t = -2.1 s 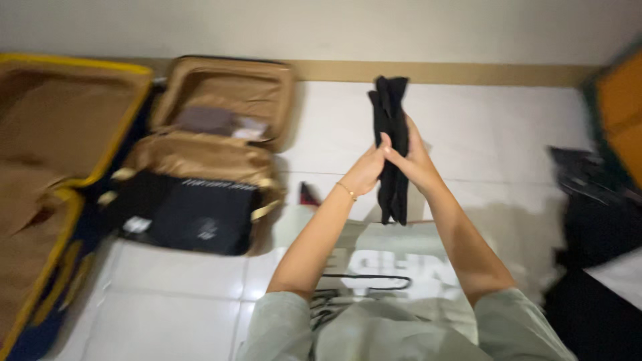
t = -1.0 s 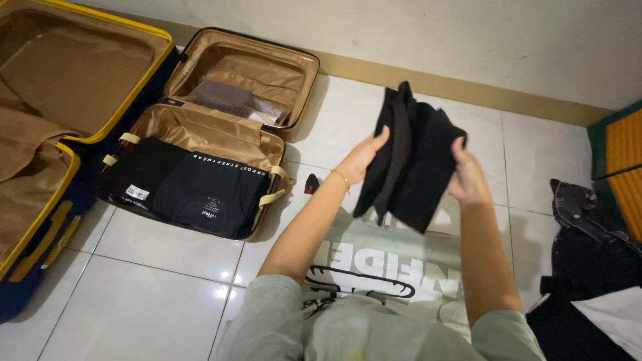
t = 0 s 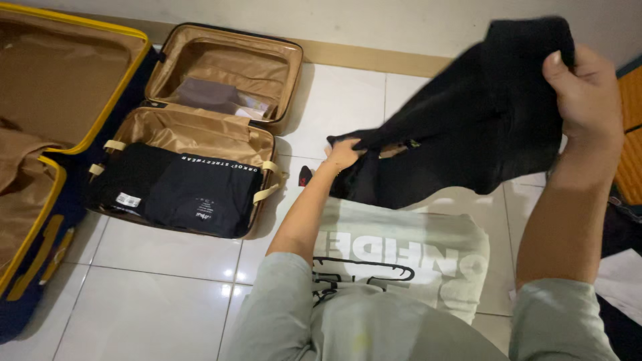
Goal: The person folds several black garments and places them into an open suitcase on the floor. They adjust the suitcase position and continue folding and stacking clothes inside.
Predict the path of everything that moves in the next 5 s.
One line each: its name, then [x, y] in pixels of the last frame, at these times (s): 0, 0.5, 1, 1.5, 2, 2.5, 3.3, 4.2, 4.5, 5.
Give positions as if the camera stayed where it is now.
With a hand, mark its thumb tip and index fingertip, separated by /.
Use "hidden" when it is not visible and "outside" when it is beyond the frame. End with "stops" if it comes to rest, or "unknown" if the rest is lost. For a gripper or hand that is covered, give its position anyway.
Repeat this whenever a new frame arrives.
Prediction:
black T-shirt with yellow bear print: [461, 128] [430, 156] [384, 160] [379, 153] [382, 142] [429, 144] [480, 46] [420, 154] [421, 157] [411, 151]
left hand: [371, 153]/[366, 143] [361, 90]/[361, 83] [377, 153]/[376, 146] [398, 171]/[401, 161] [355, 151]/[359, 144] [354, 162]/[365, 148] unknown
right hand: [547, 64]/[538, 58] [565, 129]/[561, 134] [431, 173]/[428, 172] [407, 175]/[408, 168] [444, 137]/[447, 132] [538, 139]/[530, 127] outside [461, 153]/[470, 146] [464, 128]/[479, 111] [476, 118]/[477, 110]

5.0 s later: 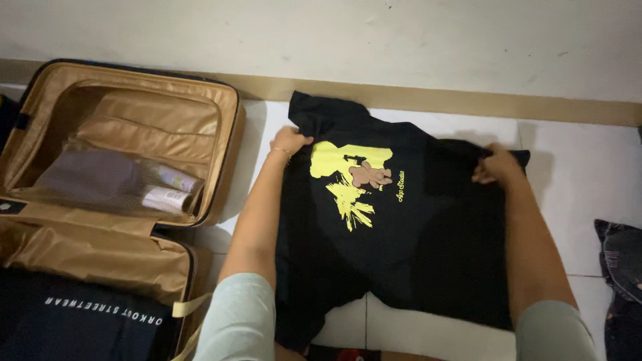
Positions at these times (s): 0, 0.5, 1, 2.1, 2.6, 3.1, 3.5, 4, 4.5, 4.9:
black T-shirt with yellow bear print: [399, 216] [404, 186] [411, 191] [406, 201] [403, 234] [406, 227] [405, 209] [403, 209] [407, 211] [399, 214]
left hand: [310, 134]/[297, 126] [351, 188]/[350, 173] [372, 220]/[357, 211] [289, 257]/[303, 249] [275, 241]/[288, 231] [331, 211]/[328, 183] [365, 226]/[349, 190] [362, 222]/[349, 185] [301, 208]/[300, 188] [290, 216]/[273, 195]
right hand: [483, 160]/[484, 147] [444, 179]/[450, 160] [486, 226]/[498, 207] [542, 262]/[538, 251] [557, 289]/[556, 278] [494, 233]/[506, 197] [529, 158]/[541, 146] [499, 219]/[505, 207] [538, 239]/[531, 241] [494, 244]/[496, 226]

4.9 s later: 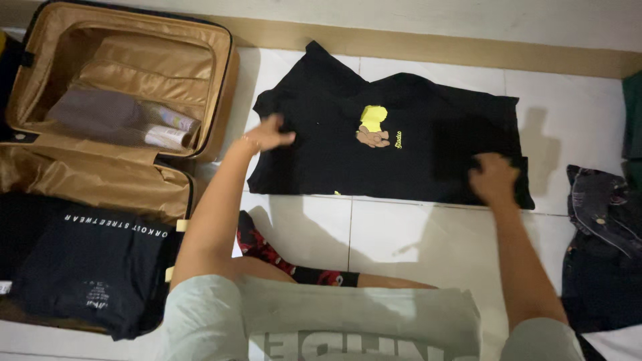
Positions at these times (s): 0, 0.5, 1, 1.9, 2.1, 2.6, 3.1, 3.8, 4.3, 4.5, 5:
black T-shirt with yellow bear print: [391, 140] [404, 138] [392, 134] [376, 154] [377, 155] [385, 155] [380, 157] [378, 157] [378, 157] [378, 157] [385, 157]
left hand: [295, 139]/[280, 124] [284, 184]/[274, 176] [266, 159]/[259, 164] [332, 162]/[349, 152] [348, 171]/[358, 158] [374, 183]/[385, 175] [392, 219]/[403, 189] [390, 219]/[402, 188] [351, 211]/[364, 187] [325, 199]/[331, 169] [286, 157]/[277, 142]
right hand: [475, 170]/[478, 155] [393, 198]/[386, 175] [415, 190]/[412, 184] [491, 186]/[486, 169] [489, 189]/[488, 178] [453, 183]/[456, 170] [492, 185]/[508, 174] [417, 198]/[423, 178] [485, 183]/[502, 168] [436, 186]/[444, 171] [315, 208]/[304, 192]

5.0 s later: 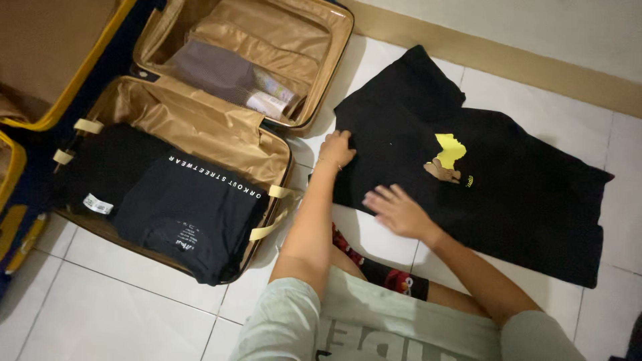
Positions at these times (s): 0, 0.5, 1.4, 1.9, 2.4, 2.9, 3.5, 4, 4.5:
left hand: [355, 155]/[349, 138] [343, 149]/[339, 150] [363, 125]/[373, 142] [369, 143]/[361, 144] [349, 179]/[367, 148] [354, 171]/[366, 143] [364, 177]/[381, 136] [386, 210]/[405, 168] [374, 209]/[379, 201]
right hand: [379, 214]/[371, 195] [354, 198]/[343, 183] [427, 141]/[430, 143] [410, 181]/[418, 174] [411, 190]/[416, 176] [399, 198]/[411, 175] [432, 214]/[446, 180] [471, 255]/[484, 226] [549, 272]/[549, 247]

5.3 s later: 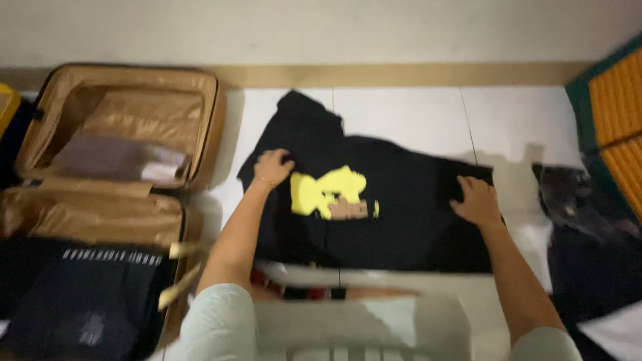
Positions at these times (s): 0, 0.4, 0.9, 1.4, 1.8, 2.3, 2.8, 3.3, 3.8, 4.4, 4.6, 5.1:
black T-shirt with yellow bear print: [369, 201] [378, 211] [373, 206] [371, 205] [369, 206] [367, 201] [371, 198] [357, 193] [363, 196] [358, 191] [356, 186] [359, 191]
left hand: [293, 165]/[286, 155] [279, 137]/[265, 133] [326, 139]/[340, 127] [310, 109]/[310, 97] [316, 148]/[315, 135] [281, 114]/[268, 110] [316, 158]/[314, 146] [258, 231]/[262, 212] [259, 213]/[252, 197] [250, 227]/[240, 201] [229, 255]/[228, 216] [262, 207]/[262, 204]
right hand: [455, 203]/[462, 179] [484, 144]/[483, 141] [447, 154]/[461, 144] [446, 154]/[459, 141] [422, 161]/[427, 145] [436, 154]/[445, 139] [441, 159]/[448, 145] [449, 225]/[441, 206] [475, 221]/[478, 213] [479, 214]/[484, 199] [500, 231]/[526, 230] [509, 237]/[516, 241]

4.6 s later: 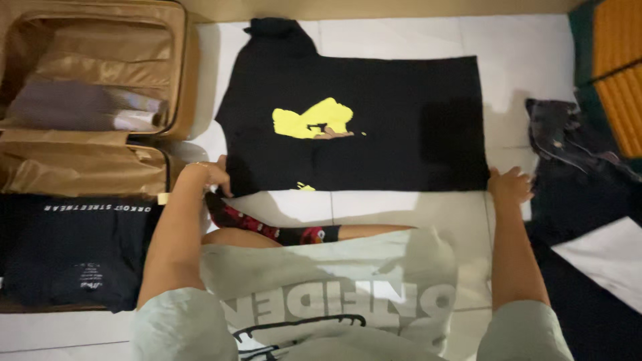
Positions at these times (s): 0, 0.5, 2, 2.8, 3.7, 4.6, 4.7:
black T-shirt with yellow bear print: [351, 122] [354, 129] [343, 132] [347, 130] [347, 130] [331, 148] [332, 141]
left hand: [226, 194]/[221, 156] [256, 146]/[255, 143] [414, 190]/[411, 158] [417, 192]/[411, 155] [215, 156]/[212, 146] [194, 211]/[185, 204] [215, 188]/[207, 181]
right hand: [489, 166]/[513, 165] [497, 171]/[502, 175] [475, 193]/[483, 184] [426, 165]/[431, 147] [372, 155]/[375, 127] [360, 184]/[366, 164] [353, 183]/[359, 166]

